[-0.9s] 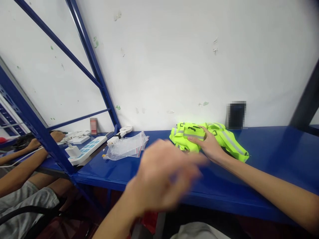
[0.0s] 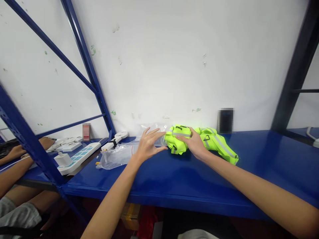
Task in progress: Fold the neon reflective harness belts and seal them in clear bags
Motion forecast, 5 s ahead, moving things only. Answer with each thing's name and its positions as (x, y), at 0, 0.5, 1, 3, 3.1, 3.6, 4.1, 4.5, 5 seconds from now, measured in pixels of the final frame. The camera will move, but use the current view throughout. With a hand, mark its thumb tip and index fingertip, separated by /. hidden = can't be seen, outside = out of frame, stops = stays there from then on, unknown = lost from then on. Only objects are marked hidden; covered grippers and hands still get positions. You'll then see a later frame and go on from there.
folded neon reflective harness belt: (177, 139) (188, 134) (185, 135) (177, 143) (177, 143) (177, 141) (176, 146) (178, 149) (175, 149)
clear plastic zip bag: (152, 133) (164, 141) (166, 142) (163, 142) (163, 143) (167, 141) (170, 145) (176, 150) (175, 150)
left hand: (166, 148)/(164, 133) (180, 150)/(181, 137) (184, 152)/(173, 129) (177, 154)/(169, 134) (177, 153)/(170, 134) (181, 153)/(173, 136) (181, 162)/(172, 137) (184, 165)/(178, 142) (185, 161)/(178, 142)
right hand: (177, 135)/(182, 127) (187, 129)/(190, 124) (185, 131)/(189, 125) (178, 151)/(177, 138) (178, 150)/(177, 139) (178, 150)/(177, 131) (179, 148)/(172, 137) (177, 152)/(177, 143) (177, 145)/(178, 145)

